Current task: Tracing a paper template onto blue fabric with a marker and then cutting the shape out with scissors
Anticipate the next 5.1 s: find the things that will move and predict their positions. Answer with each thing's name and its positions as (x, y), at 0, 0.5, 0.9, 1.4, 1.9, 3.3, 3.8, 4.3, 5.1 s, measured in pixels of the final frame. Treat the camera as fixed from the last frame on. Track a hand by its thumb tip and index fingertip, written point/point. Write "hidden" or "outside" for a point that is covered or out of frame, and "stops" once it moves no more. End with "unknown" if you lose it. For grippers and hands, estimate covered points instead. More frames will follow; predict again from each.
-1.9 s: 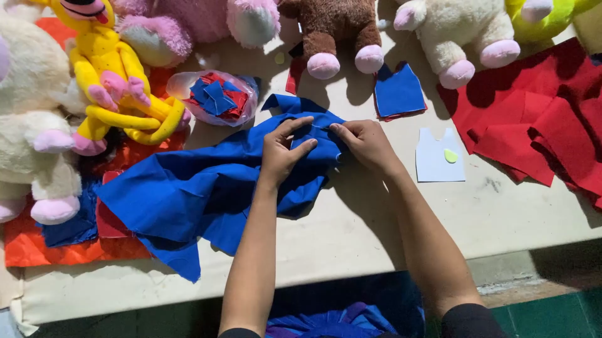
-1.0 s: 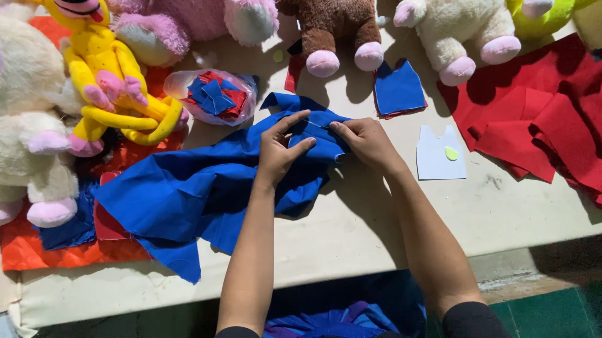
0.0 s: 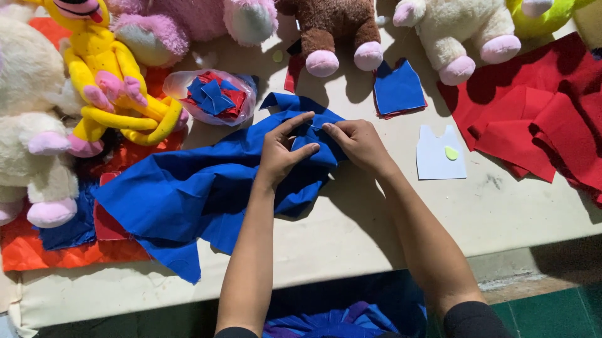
left hand: (321, 148)/(311, 112) (321, 149)/(313, 112) (322, 150)/(313, 112) (323, 151)/(312, 112) (306, 130)/(304, 113) (308, 136)/(299, 112) (309, 137)/(301, 111) (307, 133)/(294, 108) (326, 149)/(326, 145)
right hand: (324, 121)/(330, 146) (321, 123)/(322, 141) (319, 119)/(321, 140) (319, 119)/(322, 141) (322, 121)/(326, 143) (304, 117)/(316, 139) (307, 118)/(316, 136) (319, 120)/(324, 138) (326, 116)/(338, 128)

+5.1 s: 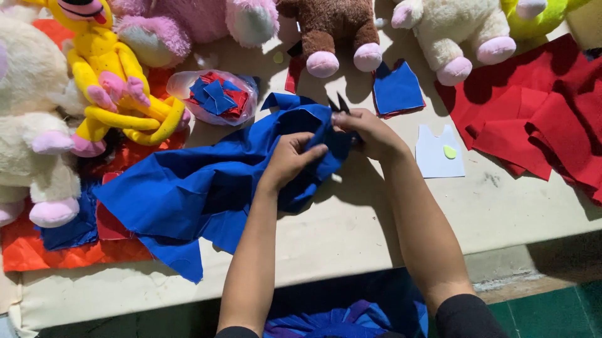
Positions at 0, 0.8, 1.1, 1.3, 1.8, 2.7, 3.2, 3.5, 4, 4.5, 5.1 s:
blue vest-shaped cutout: (327, 141) (321, 119) (323, 113) (312, 128) (312, 120) (320, 124) (326, 129) (340, 119) (396, 88) (391, 89) (388, 87)
thread snip scissors: (340, 108) (351, 98) (347, 101) (345, 103) (340, 108) (343, 107) (345, 107) (363, 91) (413, 67) (409, 70) (401, 79)
left hand: (327, 148)/(327, 144) (303, 124)/(299, 107) (311, 126)/(311, 104) (310, 121)/(305, 114) (317, 120)/(314, 122) (304, 124)/(312, 111) (312, 125)/(311, 112) (315, 125)/(312, 113) (318, 124)/(322, 117) stops
right hand: (328, 115)/(339, 127) (328, 102)/(340, 109) (326, 116)/(326, 114) (323, 119)/(320, 110) (326, 120)/(329, 115) (331, 113)/(328, 104) (327, 112)/(335, 123) (346, 102)/(351, 100) (402, 75)/(408, 73) (400, 72)/(413, 70) (395, 85)/(403, 84)

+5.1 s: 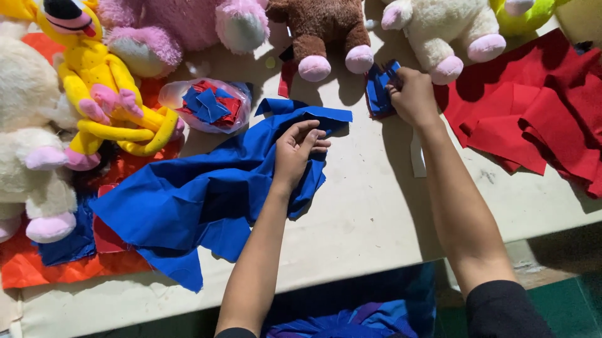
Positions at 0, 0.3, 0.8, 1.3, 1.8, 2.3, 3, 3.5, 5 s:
large blue fabric: (207, 192) (207, 192) (207, 192) (207, 192) (207, 192) (207, 192) (211, 194) (248, 193) (327, 213)
thread snip scissors: (392, 80) hidden hidden hidden hidden hidden hidden (371, 162) (380, 153)
left hand: (314, 131)/(316, 121) (314, 132)/(317, 122) (318, 134)/(319, 123) (318, 134)/(320, 124) (321, 136)/(323, 129) (319, 136)/(322, 129) (283, 135)/(282, 130) (322, 154)/(328, 98) (323, 238)/(305, 170)
right hand: (387, 86)/(394, 85) (375, 102)/(387, 87) (377, 99)/(374, 79) (378, 105)/(383, 78) (371, 102)/(379, 77) (369, 99)/(388, 67) (341, 137)/(344, 128) (351, 162)/(353, 160) (367, 158)/(376, 155)

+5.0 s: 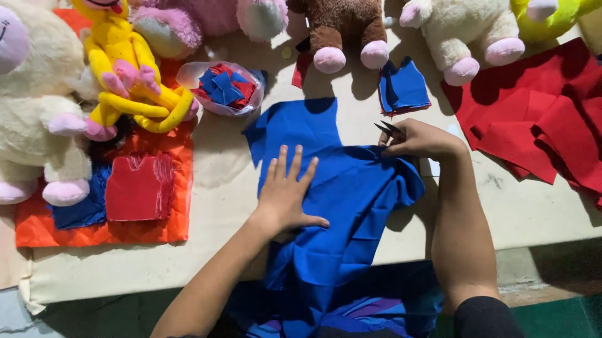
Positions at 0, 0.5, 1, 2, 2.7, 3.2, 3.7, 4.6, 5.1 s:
thread snip scissors: (391, 131) (392, 113) (361, 92) stops
white paper template: (435, 165) (435, 165) (435, 165) (445, 149) (308, 114) (314, 103) (319, 102) stops
yellow tailor's chalk: (456, 154) (456, 154) (456, 154) (461, 147) (400, 122) (360, 105) (357, 98) (356, 106) (356, 104)
left hand: (327, 229)/(315, 161) (347, 157)/(323, 112) (347, 156)/(320, 109) (312, 115)/(313, 108) (346, 153)/(333, 116) (357, 163)/(332, 128) (357, 161)/(340, 128) (354, 153)/(343, 125) (355, 152)/(343, 124)
right hand: (378, 153)/(387, 151) (383, 135)/(383, 112) (370, 123)/(379, 122) (448, 151)/(476, 148) (329, 122)/(337, 119) (357, 109)/(364, 105) (353, 105)/(360, 104) stops

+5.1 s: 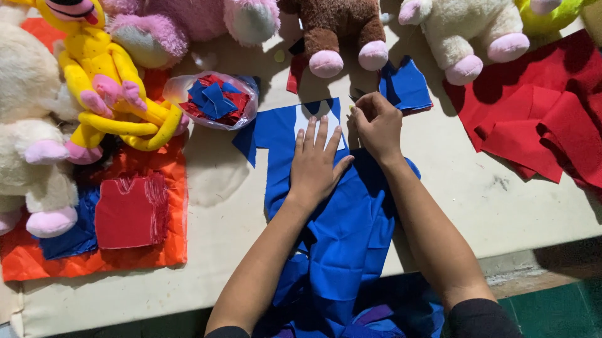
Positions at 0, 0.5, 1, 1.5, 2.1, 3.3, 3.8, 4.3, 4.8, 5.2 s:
yellow tailor's chalk: (353, 108) (352, 109) (350, 113) (350, 112) (351, 113) (351, 112) (350, 112) (350, 112) (342, 116) (343, 117)
left hand: (353, 157)/(339, 128) (353, 157)/(340, 128) (339, 141)/(339, 128) (339, 143)/(334, 122) (339, 143)/(336, 123) (339, 143)/(335, 121) stops
right hand: (353, 108)/(355, 105) (352, 108)/(353, 105) (350, 108)/(352, 105) (350, 110)/(353, 107) (350, 109)/(352, 107) (350, 109)/(350, 105) (350, 108)/(350, 105) (351, 110)/(350, 105) (349, 116)/(342, 110) (345, 114)/(344, 108)

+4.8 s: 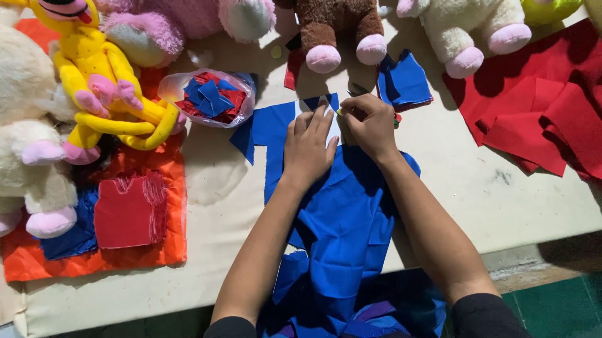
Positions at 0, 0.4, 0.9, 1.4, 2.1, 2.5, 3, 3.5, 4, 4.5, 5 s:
yellow tailor's chalk: (340, 112) (341, 112) (339, 112) hidden hidden (342, 95) (337, 110) (340, 99) (343, 88) (329, 93) hidden
left hand: (337, 138)/(333, 113) (336, 136)/(332, 113) (338, 135)/(333, 114) (330, 140)/(331, 115) (321, 147)/(329, 123) (338, 135)/(331, 116) (336, 137)/(332, 116) (324, 144)/(330, 121) (338, 135)/(333, 113) (335, 136)/(333, 123) (334, 144)/(333, 142)
right hand: (347, 111)/(339, 105) (343, 110)/(342, 103) (344, 109)/(337, 109) (340, 107)/(335, 106) (331, 92)/(326, 92) (342, 91)/(341, 86) (341, 108)/(337, 105) (330, 99)/(329, 99) (346, 87)/(345, 80) (333, 87)/(327, 90) (326, 90)/(327, 96)

